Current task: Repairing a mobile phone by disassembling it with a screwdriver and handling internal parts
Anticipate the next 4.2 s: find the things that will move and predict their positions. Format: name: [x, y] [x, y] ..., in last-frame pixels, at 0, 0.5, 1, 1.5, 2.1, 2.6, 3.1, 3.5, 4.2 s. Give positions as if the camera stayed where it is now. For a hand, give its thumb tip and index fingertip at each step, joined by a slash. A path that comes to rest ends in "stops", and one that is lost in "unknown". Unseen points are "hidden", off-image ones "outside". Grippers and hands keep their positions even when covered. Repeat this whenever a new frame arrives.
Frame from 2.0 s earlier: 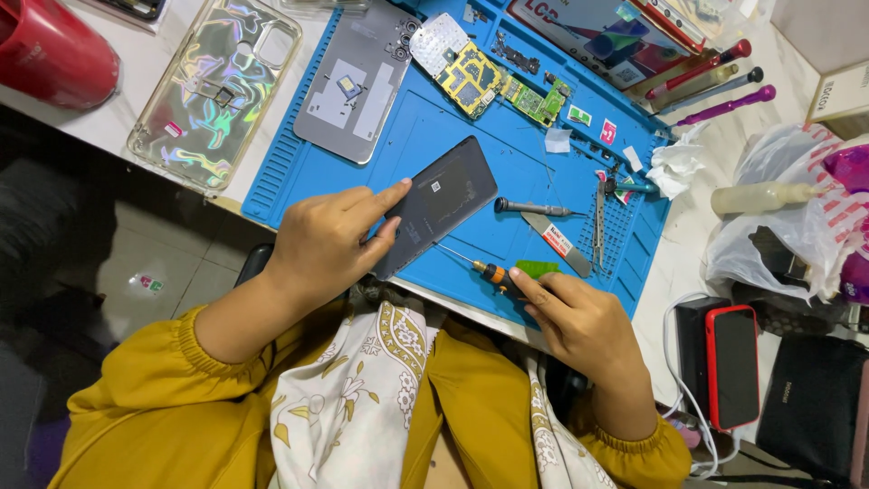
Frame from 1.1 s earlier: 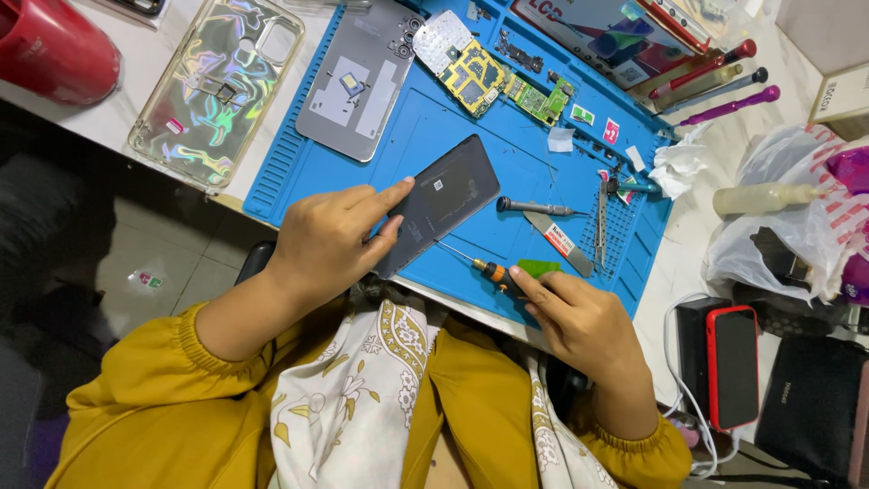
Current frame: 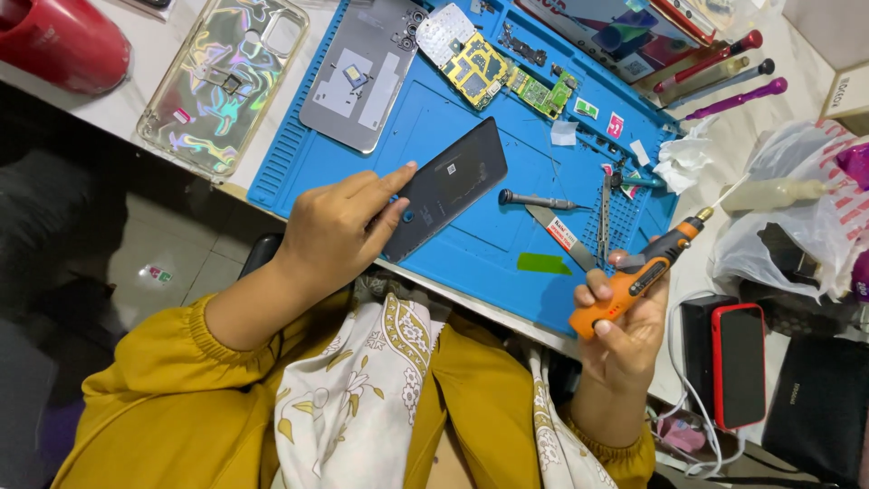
dark grey phone back panel: [444, 187] [459, 188] [466, 188] stops
orange and black electric rotary tool: [641, 276] [529, 310] [516, 294] stops
left hand: [402, 199]/[417, 168] [421, 212]/[440, 174] [424, 213]/[448, 182] [423, 211]/[445, 178] stops
right hand: [596, 326]/[651, 259] [530, 333]/[531, 286] [521, 317]/[520, 272] [522, 312]/[520, 268] stops

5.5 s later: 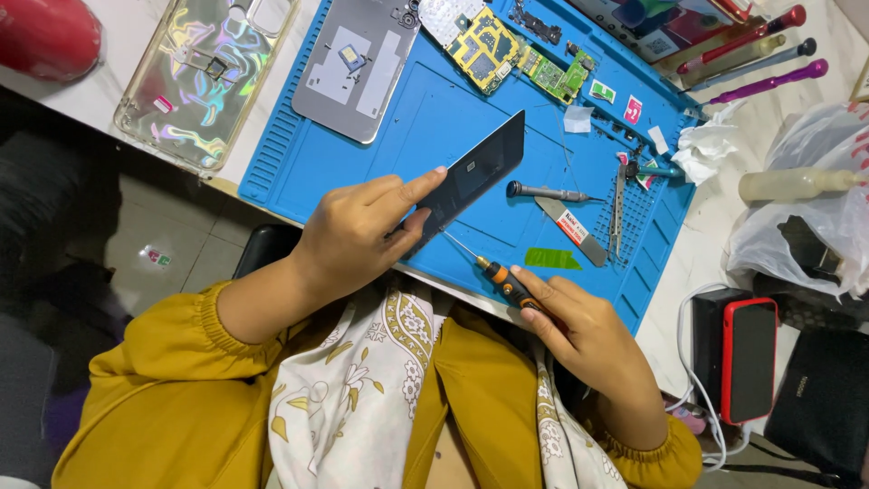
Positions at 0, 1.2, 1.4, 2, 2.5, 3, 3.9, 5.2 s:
dark grey phone back panel: [464, 181] [464, 181] [464, 182] [464, 181] [463, 184] [463, 182] [464, 182] [547, 22]
orange and black electric rotary tool: [515, 291] [517, 289] [517, 289] [516, 290] [516, 291] [515, 291] [514, 291] [700, 260]
left hand: [419, 207]/[445, 171] [418, 205]/[445, 170] [418, 206]/[444, 171] [418, 206]/[445, 170] [417, 206]/[443, 171] [417, 205]/[443, 170] [418, 204]/[443, 170] [538, 169]/[519, 102]
right hand: [528, 310]/[512, 266] [530, 309]/[513, 264] [530, 310]/[512, 268] [529, 310]/[510, 267] [530, 311]/[511, 267] [530, 310]/[511, 266] [528, 310]/[507, 267] [696, 278]/[711, 223]

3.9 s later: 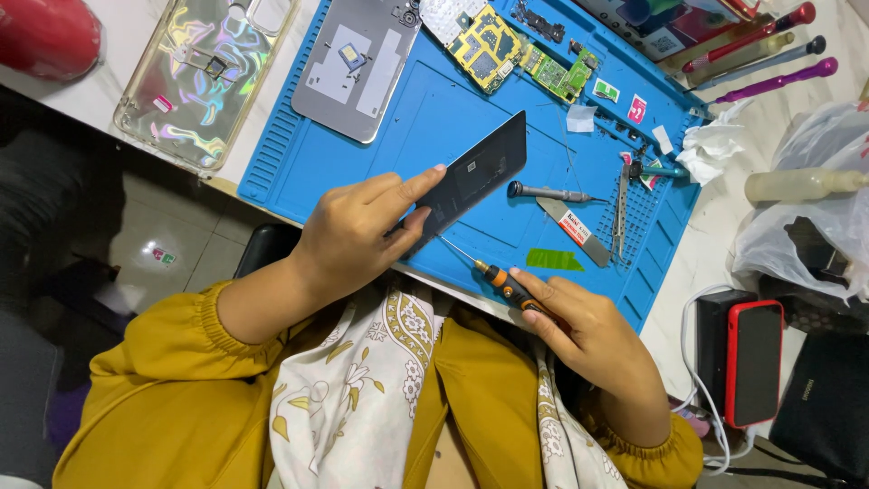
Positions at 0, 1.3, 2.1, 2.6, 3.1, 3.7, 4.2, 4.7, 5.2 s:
dark grey phone back panel: [464, 182] [548, 21] [577, 85] [564, 92] [567, 103] stops
orange and black electric rotary tool: [515, 292] [703, 262] [616, 202] [607, 197] [605, 197] [601, 202] stops
silver precision screwdriver with black cap: [551, 193] [551, 193] [551, 193] [551, 193] [551, 193] [547, 187] [533, 210] [508, 284] hidden
left hand: [418, 205]/[444, 170] [539, 170]/[520, 103] [557, 94]/[558, 73] [544, 105]/[545, 84] [542, 111]/[553, 80] [540, 113]/[556, 79] [540, 110]/[555, 79] [539, 111]/[554, 82] [538, 114]/[552, 89]
right hand: [528, 311]/[508, 267] [699, 281]/[716, 225] [592, 214]/[615, 193] [594, 190]/[612, 205] [592, 187]/[610, 206] [587, 192]/[607, 208] stops

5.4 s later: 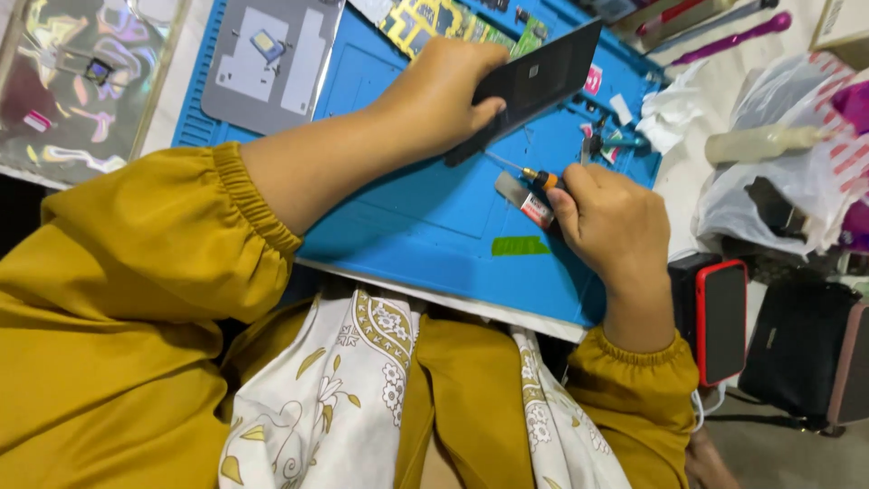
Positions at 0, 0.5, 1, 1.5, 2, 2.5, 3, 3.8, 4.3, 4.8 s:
dark grey phone back panel: [525, 90] [524, 84] [526, 88] [532, 85] [528, 87] [526, 91] [529, 92] [583, 42] [552, 250] [523, 224]
orange and black electric rotary tool: [561, 193] [604, 192] [579, 182] [576, 189] [565, 186] [562, 189] [561, 187] [662, 183] [695, 163] [715, 147]
left hand: [498, 103]/[499, 81] [500, 96]/[499, 73] [503, 105]/[499, 85] [508, 102]/[504, 84] [505, 105]/[506, 82] [502, 106]/[497, 91] [500, 107]/[497, 91] [525, 75]/[541, 40] [493, 271]/[511, 251] [469, 252]/[471, 247]
right hand: [552, 187]/[579, 199] [587, 196]/[612, 201] [564, 180]/[593, 191] [551, 194]/[591, 199] [556, 182]/[582, 195] [552, 182]/[576, 197] [551, 184]/[575, 197] [656, 204]/[653, 187] [687, 177]/[690, 156] [690, 147]/[706, 132]

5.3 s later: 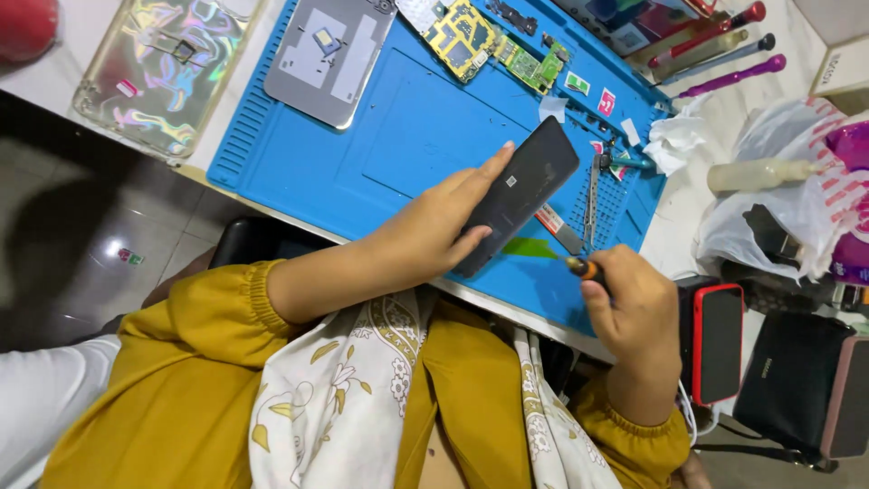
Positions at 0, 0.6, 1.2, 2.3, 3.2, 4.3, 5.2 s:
orange and black electric rotary tool: [599, 277] [567, 285] [564, 286] [560, 288] stops
left hand: [483, 227]/[508, 147] [482, 228]/[517, 158] [480, 229]/[515, 165] [479, 226]/[518, 165] stops
right hand: [585, 282]/[586, 262] [548, 284]/[569, 287] [550, 286]/[571, 291] [548, 289]/[566, 291] [546, 289]/[567, 292] stops

